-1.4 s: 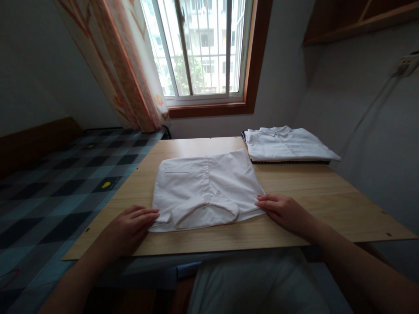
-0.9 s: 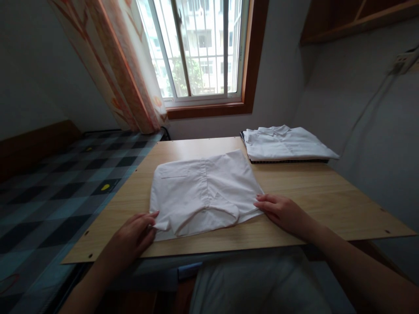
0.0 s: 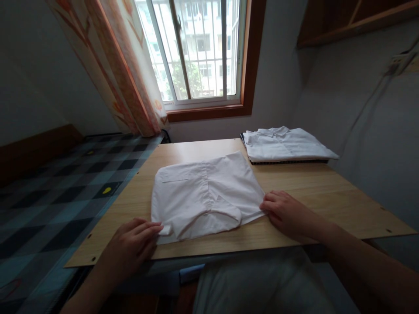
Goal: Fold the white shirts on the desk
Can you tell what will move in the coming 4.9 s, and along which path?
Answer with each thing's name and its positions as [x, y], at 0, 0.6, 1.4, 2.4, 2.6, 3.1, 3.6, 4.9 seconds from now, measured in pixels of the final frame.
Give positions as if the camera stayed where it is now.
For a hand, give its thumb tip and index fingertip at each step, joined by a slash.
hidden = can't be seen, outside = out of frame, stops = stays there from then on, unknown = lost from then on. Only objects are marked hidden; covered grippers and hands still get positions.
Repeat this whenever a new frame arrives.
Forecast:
left hand: [153, 236]/[162, 230] [198, 179]/[198, 171] [185, 174]/[179, 168] [184, 170]/[174, 159] [201, 182]/[197, 172] [201, 182]/[197, 172] unknown
right hand: [268, 210]/[264, 214] [203, 176]/[204, 167] [225, 165]/[230, 160] [231, 163]/[235, 158] [232, 163]/[235, 158] [206, 175]/[205, 167] [206, 177]/[205, 170] [226, 168]/[225, 165]

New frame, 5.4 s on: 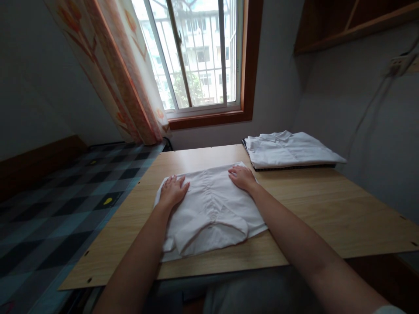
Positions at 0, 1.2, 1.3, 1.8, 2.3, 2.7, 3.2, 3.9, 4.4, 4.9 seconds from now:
white collared shirt: [209, 206] [210, 204] [210, 204] [210, 203] [211, 205] [210, 204] [209, 200] [193, 211] [200, 195] [200, 196]
left hand: [188, 183]/[183, 178] [180, 183]/[175, 178] [179, 183]/[174, 179] [193, 186]/[186, 179] [191, 189]/[178, 186] [190, 200]/[176, 193] [185, 195]/[181, 185] [217, 185]/[206, 179] [234, 182]/[229, 176] [238, 188]/[229, 178]
right hand: [230, 175]/[229, 172] [230, 175]/[229, 172] [230, 175]/[229, 172] [230, 175]/[229, 172] [230, 175]/[228, 172] [228, 174]/[227, 169] [230, 179]/[229, 172] [237, 217]/[230, 209] [227, 250]/[212, 241] [234, 205]/[227, 209]

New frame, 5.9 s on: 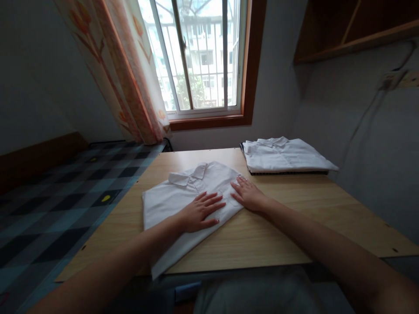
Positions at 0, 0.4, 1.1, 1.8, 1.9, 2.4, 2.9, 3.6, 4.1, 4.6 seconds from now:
white collared shirt: [193, 201] [204, 202] stops
left hand: [219, 222]/[227, 204] [178, 205]/[175, 193] [158, 209]/[150, 218] [153, 207]/[153, 217] [153, 207]/[153, 215] [152, 207]/[152, 216] [153, 208]/[152, 217] [161, 202]/[158, 197] [171, 208]/[171, 199] [151, 207]/[148, 212]
right hand: [232, 194]/[232, 184] [244, 200]/[243, 195] [247, 185]/[253, 187] [250, 179]/[251, 185] [250, 178]/[250, 185] [247, 181]/[251, 191] [251, 181]/[255, 190] [243, 185]/[242, 179] [244, 189]/[239, 183] [248, 184]/[256, 189]

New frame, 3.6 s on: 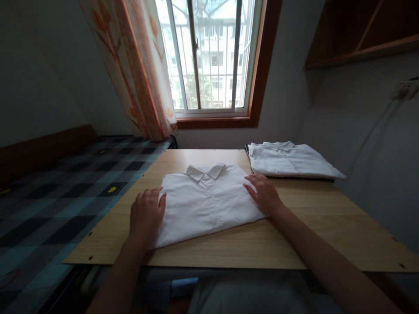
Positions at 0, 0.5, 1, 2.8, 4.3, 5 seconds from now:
white collared shirt: [208, 201] [209, 202] [208, 202] [215, 197] [292, 154] [290, 155]
left hand: [165, 197]/[162, 192] [175, 203]/[175, 194] [156, 200]/[152, 206] [171, 212]/[167, 204] [254, 164]/[254, 162] [267, 159]/[266, 154]
right hand: [246, 186]/[245, 180] [247, 190]/[242, 184] [251, 186]/[259, 191] [256, 177]/[250, 171] unknown

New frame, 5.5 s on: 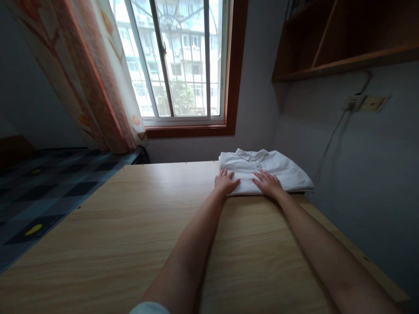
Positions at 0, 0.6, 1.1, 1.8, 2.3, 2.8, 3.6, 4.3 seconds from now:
left hand: [239, 179]/[233, 173] [181, 211]/[179, 196] [182, 220]/[180, 205] unknown
right hand: [253, 179]/[254, 173] [203, 217]/[205, 201] [200, 221]/[204, 207] unknown

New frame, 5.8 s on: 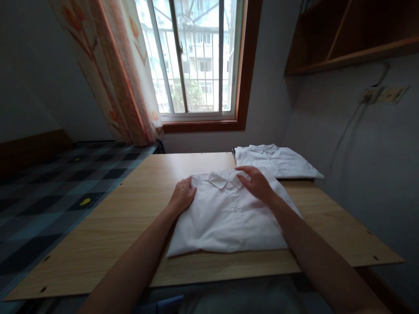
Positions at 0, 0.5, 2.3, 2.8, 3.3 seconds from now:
white collared shirt: [230, 212] [236, 216] [235, 212] [219, 205] [219, 234]
left hand: [194, 188]/[193, 177] [197, 191]/[196, 192] [155, 247]/[158, 239] unknown
right hand: [239, 178]/[236, 172] [263, 182]/[262, 172] [301, 175]/[297, 170] [340, 169]/[329, 161] [300, 148]/[301, 144]

